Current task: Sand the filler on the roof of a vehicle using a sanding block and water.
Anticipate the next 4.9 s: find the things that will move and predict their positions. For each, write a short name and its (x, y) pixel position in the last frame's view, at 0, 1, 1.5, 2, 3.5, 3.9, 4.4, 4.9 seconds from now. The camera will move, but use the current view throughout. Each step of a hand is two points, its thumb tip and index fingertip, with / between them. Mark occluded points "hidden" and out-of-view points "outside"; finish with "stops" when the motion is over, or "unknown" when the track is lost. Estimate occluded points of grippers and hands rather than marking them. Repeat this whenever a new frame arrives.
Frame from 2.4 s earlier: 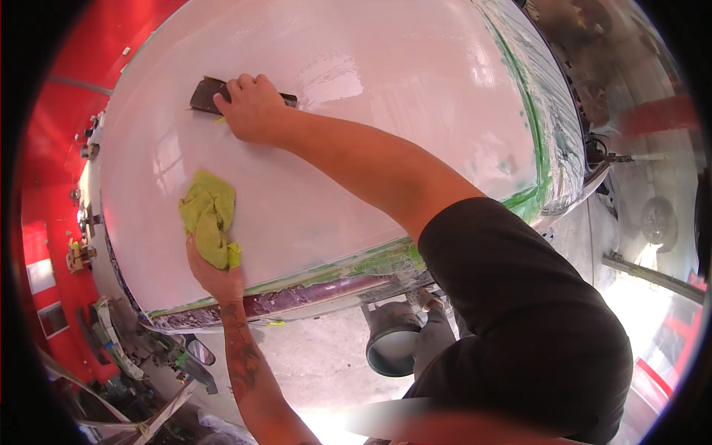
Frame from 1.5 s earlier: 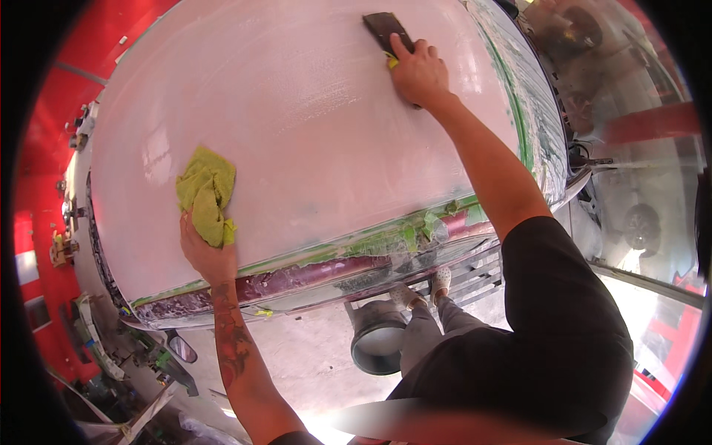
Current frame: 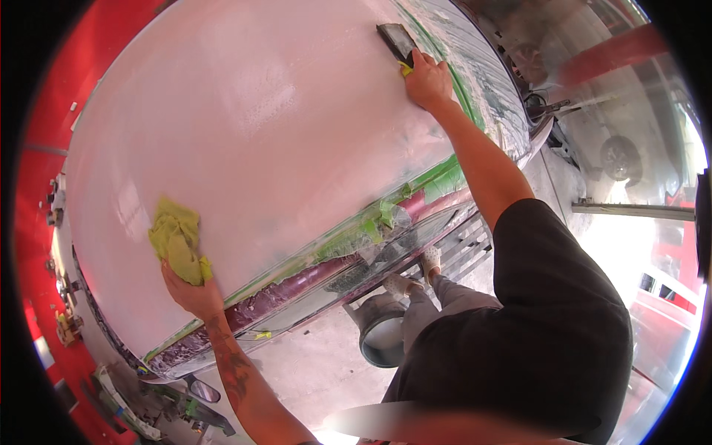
black sanding block: (411, 60) (398, 66) (219, 145) (185, 168) (173, 142) (339, 17) (249, 38) (278, 49)
left hand: (198, 264)/(164, 260) (205, 263)/(170, 257) (204, 266)/(168, 262) (206, 258)/(170, 251) (202, 269)/(168, 263) (206, 267)/(169, 261) (202, 276)/(168, 274) (198, 280)/(163, 277)
right hand: (398, 76)/(405, 53) (385, 71)/(385, 50) (226, 152)/(207, 137) (193, 177)/(176, 163) (172, 148)/(164, 139) (325, 17)/(326, 3) (244, 49)/(241, 36) (288, 51)/(278, 36)

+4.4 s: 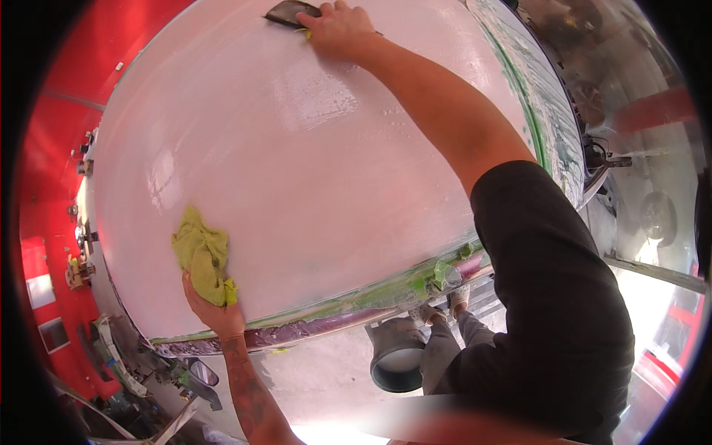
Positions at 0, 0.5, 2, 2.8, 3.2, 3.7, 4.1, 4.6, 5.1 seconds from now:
black sanding block: (323, 23) (355, 43) (470, 13) (472, 80) (231, 82) (435, 23) (246, 79) (263, 41) (463, 27)
left hand: (229, 280)/(190, 270) (224, 283)/(185, 272) (224, 279)/(187, 268) (225, 281)/(188, 272) (235, 274)/(197, 263) (237, 273)/(198, 259) (235, 275)/(196, 262) (240, 269)/(198, 255) (241, 269)/(200, 256)
right hand: (315, 34)/(313, 19) (367, 47)/(357, 27) (458, 11)/outside (473, 84)/(471, 56) (228, 86)/(230, 63) (412, 25)/(426, 11) (250, 84)/(245, 63) (249, 51)/(259, 32) (440, 25)/(455, 16)

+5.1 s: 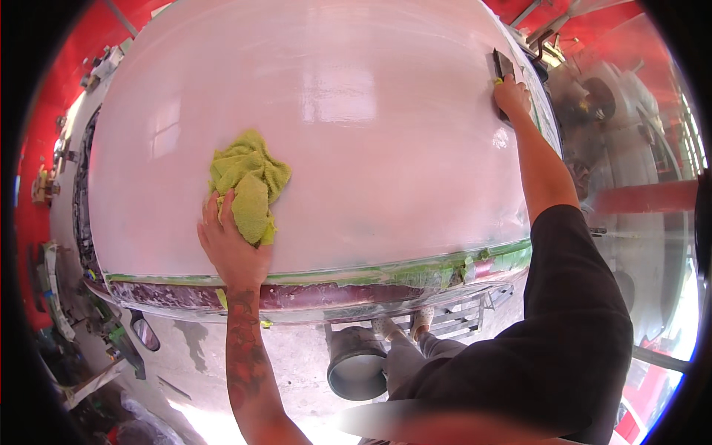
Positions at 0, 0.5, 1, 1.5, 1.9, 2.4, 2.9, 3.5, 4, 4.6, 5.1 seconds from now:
black sanding block: (506, 87) (381, 37) (320, 33) (518, 92) (296, 56) (434, 64) (489, 96) (399, 90) (315, 124) (451, 159) (496, 136)
left hand: (263, 224)/(227, 194) (251, 227)/(215, 198) (259, 226)/(224, 196) (259, 225)/(223, 196) (253, 227)/(218, 198) (259, 227)/(224, 197) (255, 225)/(220, 196) (246, 225)/(215, 197) (248, 222)/(215, 195) (244, 223)/(209, 196) (248, 222)/(216, 195)
right hand: (491, 79)/(503, 76) (378, 45)/(379, 29) (314, 44)/(320, 34) (501, 83)/(509, 81) (297, 62)/(300, 43) (415, 63)/(424, 48) (471, 95)/(480, 79) (395, 101)/(395, 74) (318, 134)/(312, 103) (451, 180)/(456, 149) (481, 139)/(487, 117)

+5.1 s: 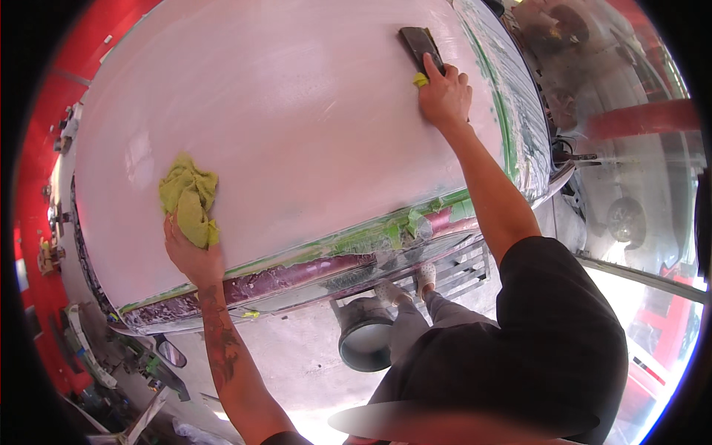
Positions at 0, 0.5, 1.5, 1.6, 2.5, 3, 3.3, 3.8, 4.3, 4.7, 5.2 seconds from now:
black sanding block: (434, 73) (453, 100) (273, 68) (212, 92) (316, 23) (307, 36) (425, 14) (427, 31) (445, 44) (387, 28) (473, 69)
left hand: (209, 224)/(175, 211) (211, 222)/(177, 208) (216, 228)/(180, 211) (215, 229)/(179, 212) (207, 236)/(174, 221) (200, 239)/(165, 227) (201, 238)/(166, 225) (198, 240)/(164, 227) (200, 239)/(165, 226) (209, 232)/(174, 218) (209, 229)/(176, 213)
right hand: (418, 82)/(419, 57) (431, 111)/(431, 82) (276, 75)/(279, 46) (205, 98)/(202, 73) (308, 22)/(307, 3) (306, 42)/(302, 24) (403, 15)/(408, 4) (430, 39)/(431, 23) (447, 52)/(449, 33) (369, 30)/(378, 11) (452, 65)/(457, 47)

